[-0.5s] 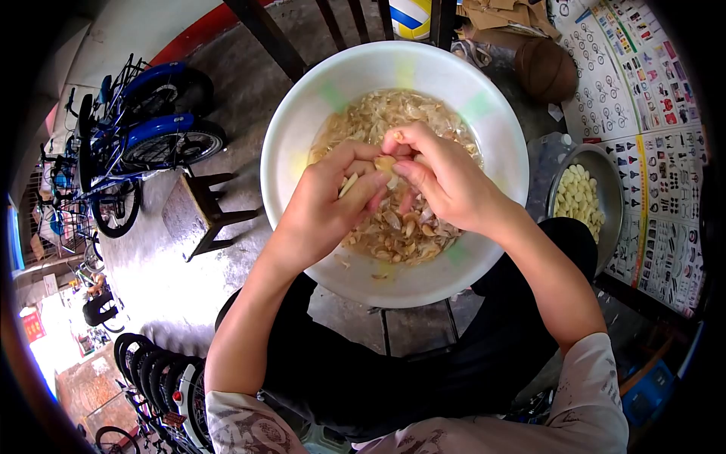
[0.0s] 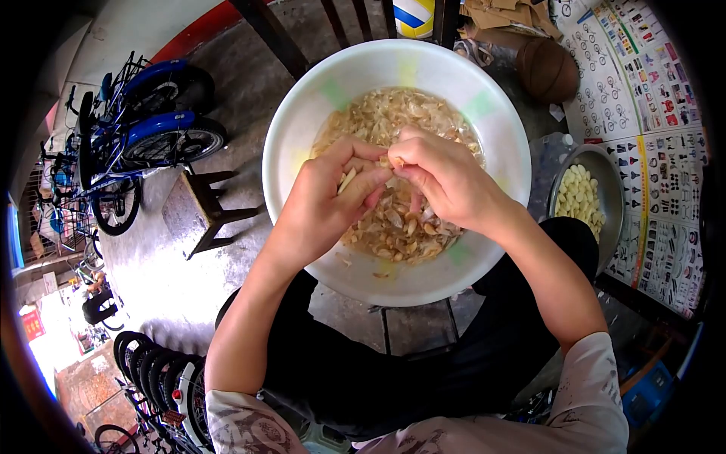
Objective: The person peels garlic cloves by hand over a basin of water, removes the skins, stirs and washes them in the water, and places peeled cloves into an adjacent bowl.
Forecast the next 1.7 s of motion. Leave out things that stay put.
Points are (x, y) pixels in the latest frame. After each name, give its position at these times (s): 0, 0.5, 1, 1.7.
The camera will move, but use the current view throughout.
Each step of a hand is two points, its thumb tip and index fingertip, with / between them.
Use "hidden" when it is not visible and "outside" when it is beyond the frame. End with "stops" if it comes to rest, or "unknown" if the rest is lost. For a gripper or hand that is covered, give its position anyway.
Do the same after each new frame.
pale yellow garlic clove: (383, 162) (377, 163) (365, 141) (382, 195)
handful of peeled garlic cloves: (346, 180) (344, 181) (329, 172) (342, 192)
left hand: (384, 175)/(384, 169) (385, 172)/(383, 167) (353, 138)/(366, 138) (379, 202)/(387, 192)
right hand: (398, 173)/(386, 163) (392, 169)/(386, 165) (403, 166)/(406, 162) (395, 209)/(388, 188)

